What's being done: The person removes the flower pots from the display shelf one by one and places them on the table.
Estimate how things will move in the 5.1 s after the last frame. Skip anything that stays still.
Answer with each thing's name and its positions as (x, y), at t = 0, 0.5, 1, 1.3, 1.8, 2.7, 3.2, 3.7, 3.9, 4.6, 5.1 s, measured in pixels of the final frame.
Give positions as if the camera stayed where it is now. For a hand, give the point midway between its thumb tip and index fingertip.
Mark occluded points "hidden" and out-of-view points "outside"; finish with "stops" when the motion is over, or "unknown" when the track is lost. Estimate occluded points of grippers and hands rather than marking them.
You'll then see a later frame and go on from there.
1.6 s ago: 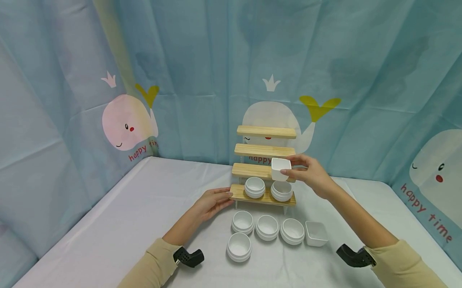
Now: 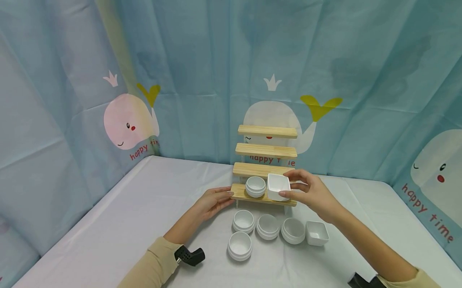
square white flower pot: (279, 186) (278, 197) (277, 208) (277, 214) (278, 228) (272, 244) (270, 247) stops
right hand: (278, 185) (278, 197) (277, 209) (276, 215) (276, 229) (271, 247) (270, 251) (268, 253) (267, 252) (268, 247) (269, 238)

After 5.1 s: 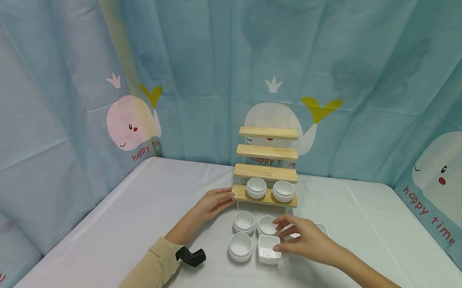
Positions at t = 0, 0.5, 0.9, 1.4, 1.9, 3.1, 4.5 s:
right hand: (269, 238) (268, 228) (267, 220) (265, 210) (263, 201) (256, 182) (249, 185)

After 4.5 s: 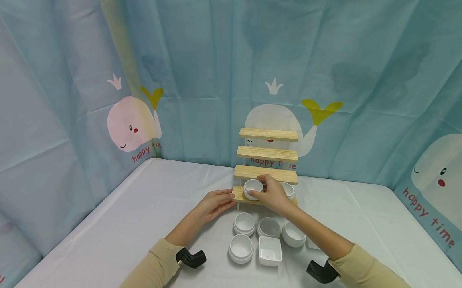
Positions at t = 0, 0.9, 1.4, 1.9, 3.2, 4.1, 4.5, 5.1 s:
round white flower pot: (253, 190) (252, 190) (252, 190) (253, 192) (261, 204) (275, 214) (284, 220) (294, 228)
right hand: (250, 186) (248, 188) (248, 188) (248, 191) (256, 203) (270, 214) (278, 218) (290, 226)

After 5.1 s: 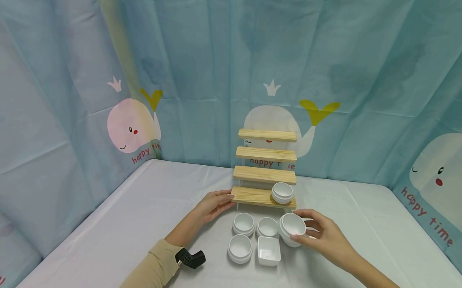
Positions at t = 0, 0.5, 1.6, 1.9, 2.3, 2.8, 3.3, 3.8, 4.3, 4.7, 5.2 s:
round white flower pot: (292, 227) (299, 236) (302, 252) (301, 257) stops
right hand: (289, 226) (296, 235) (300, 251) (300, 256) (299, 258) (297, 259) (296, 259) (296, 258) (298, 256) (300, 246) (298, 235)

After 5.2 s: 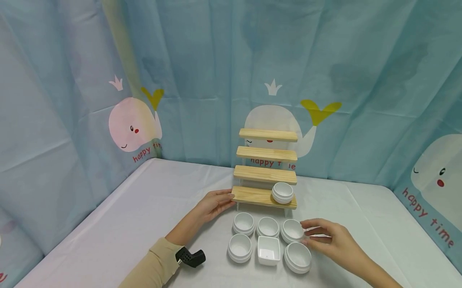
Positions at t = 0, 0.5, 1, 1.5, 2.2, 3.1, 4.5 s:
right hand: (298, 235) (295, 224) (294, 212) (293, 201) (288, 193) (280, 192) (286, 196)

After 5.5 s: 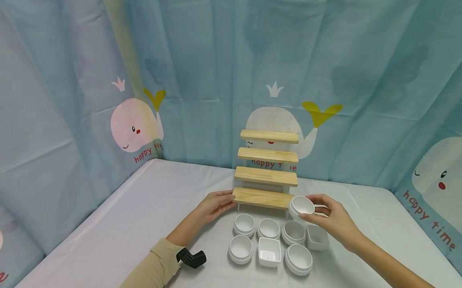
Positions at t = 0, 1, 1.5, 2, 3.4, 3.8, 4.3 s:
round white flower pot: (302, 208) (317, 222) (325, 232) (329, 242) (328, 263) stops
right hand: (300, 208) (315, 221) (323, 230) (328, 242) (327, 260) stops

